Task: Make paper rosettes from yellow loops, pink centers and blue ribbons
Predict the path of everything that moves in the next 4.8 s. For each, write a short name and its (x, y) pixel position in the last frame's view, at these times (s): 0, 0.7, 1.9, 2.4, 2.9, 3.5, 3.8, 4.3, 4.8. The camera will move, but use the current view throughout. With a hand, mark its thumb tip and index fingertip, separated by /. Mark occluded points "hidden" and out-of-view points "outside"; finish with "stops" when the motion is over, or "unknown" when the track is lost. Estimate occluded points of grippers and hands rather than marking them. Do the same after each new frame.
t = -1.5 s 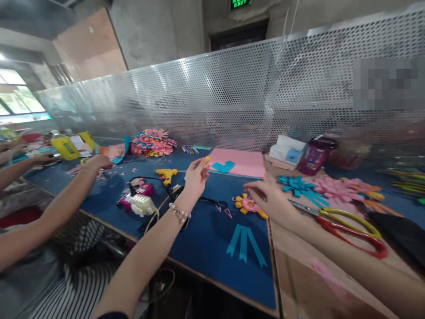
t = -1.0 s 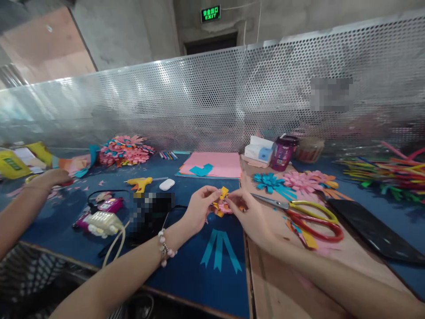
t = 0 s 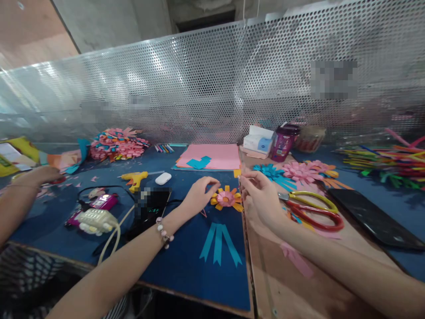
small yellow paper loop: (237, 174) (241, 201) (242, 199) (244, 201) (243, 200) hidden hidden hidden hidden
left hand: (220, 184)/(221, 185) (223, 191)/(220, 183) (219, 187)/(216, 171) (222, 192)/(218, 173) (224, 192)/(218, 174) (224, 192)/(218, 174) (223, 193)/(218, 175) (225, 197)/(220, 176) (226, 196)/(220, 176)
right hand: (241, 177)/(242, 179) (246, 206)/(246, 207) (239, 205)/(243, 205) (238, 205)/(238, 197) (239, 205)/(238, 196) (240, 201)/(238, 194) stops

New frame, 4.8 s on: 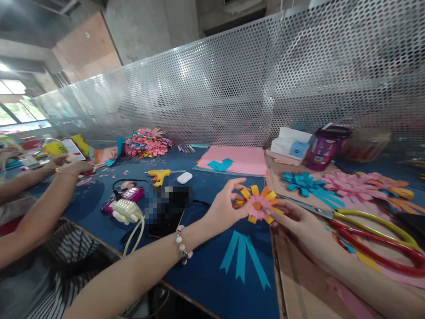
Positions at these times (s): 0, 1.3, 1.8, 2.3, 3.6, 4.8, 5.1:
right hand: (269, 210)/(266, 207) (270, 211)/(268, 208) (270, 213)/(268, 208) (271, 212)/(270, 209) (274, 212)/(271, 199) (272, 213)/(267, 208) (272, 213)/(267, 210)

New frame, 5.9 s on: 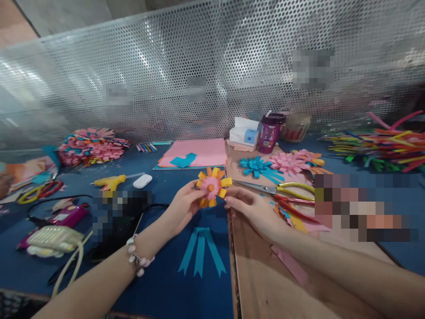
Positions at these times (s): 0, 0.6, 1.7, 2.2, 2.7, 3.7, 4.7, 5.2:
yellow and pink paper rosette: (211, 187) (203, 198) (219, 195) stops
left hand: (209, 190)/(209, 184) (203, 194)/(218, 196) (210, 191)/(210, 193) (210, 193)/(210, 195) (209, 193)/(209, 194) (209, 194)/(210, 195) (211, 200)/(215, 197) (218, 218)/(223, 196)
right hand: (226, 198)/(222, 194) (228, 200)/(224, 191) (226, 201)/(220, 196) (225, 202)/(220, 197) (224, 202)/(220, 199) (226, 200)/(221, 196) (238, 184)/(226, 184) (228, 198)/(227, 189)

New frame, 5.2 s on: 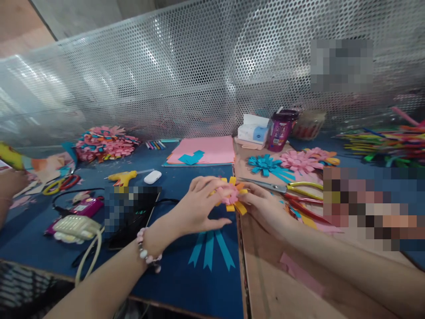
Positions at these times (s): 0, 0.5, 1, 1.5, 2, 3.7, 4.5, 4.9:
yellow and pink paper rosette: (229, 193) (222, 198) (219, 201) stops
yellow hot glue gun: (122, 178) (122, 178) (122, 178) (122, 178) (122, 178) (171, 117) (216, 95) (286, 15)
blue paper ribbon: (225, 251) (225, 251) (218, 227) (221, 230) (235, 240) (233, 245) stops
blue paper ribbon: (197, 249) (197, 249) (197, 249) (197, 249) (202, 232) (200, 238) stops
blue paper ribbon: (209, 251) (209, 251) (209, 251) (209, 251) (218, 237) stops
left hand: (227, 215)/(233, 193) (218, 196)/(217, 178) (214, 194)/(214, 181) (203, 220)/(210, 213) (221, 268)/(225, 236) (158, 139)/(143, 118) (154, 184)/(125, 163) (136, 180)/(142, 181)
right hand: (237, 195)/(236, 187) (234, 196)/(229, 187) (231, 271)/(215, 252) (235, 267)/(217, 254) (232, 219)/(218, 209) unknown

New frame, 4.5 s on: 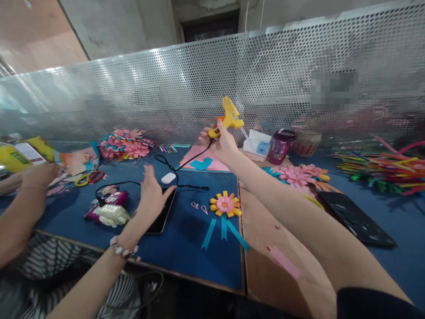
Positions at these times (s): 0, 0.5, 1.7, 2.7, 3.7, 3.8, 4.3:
yellow hot glue gun: (230, 116) (286, 78) hidden (256, 229) (254, 228) (254, 229) (251, 227)
left hand: (175, 184)/(155, 165) (159, 179)/(162, 181) (156, 198)/(170, 188) (218, 268)/(227, 248) (215, 267)/(227, 248) stops
right hand: (219, 118)/(215, 125) (273, 91)/(258, 101) unknown

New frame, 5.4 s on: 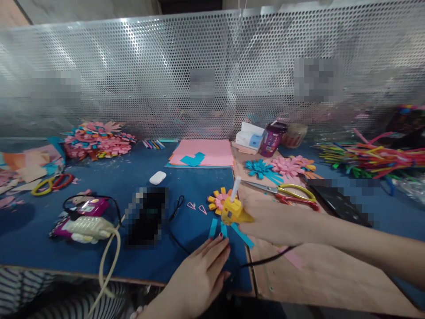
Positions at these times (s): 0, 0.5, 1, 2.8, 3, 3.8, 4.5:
yellow hot glue gun: hidden (237, 207) (243, 184) (142, 172) stops
blue paper ribbon: (243, 236) (243, 236) (243, 236) (243, 236) (243, 236) (243, 236) (236, 226)
left hand: (223, 271)/(232, 250) (223, 269)/(232, 251) (221, 275)/(233, 275) (142, 169)/(134, 174) unknown

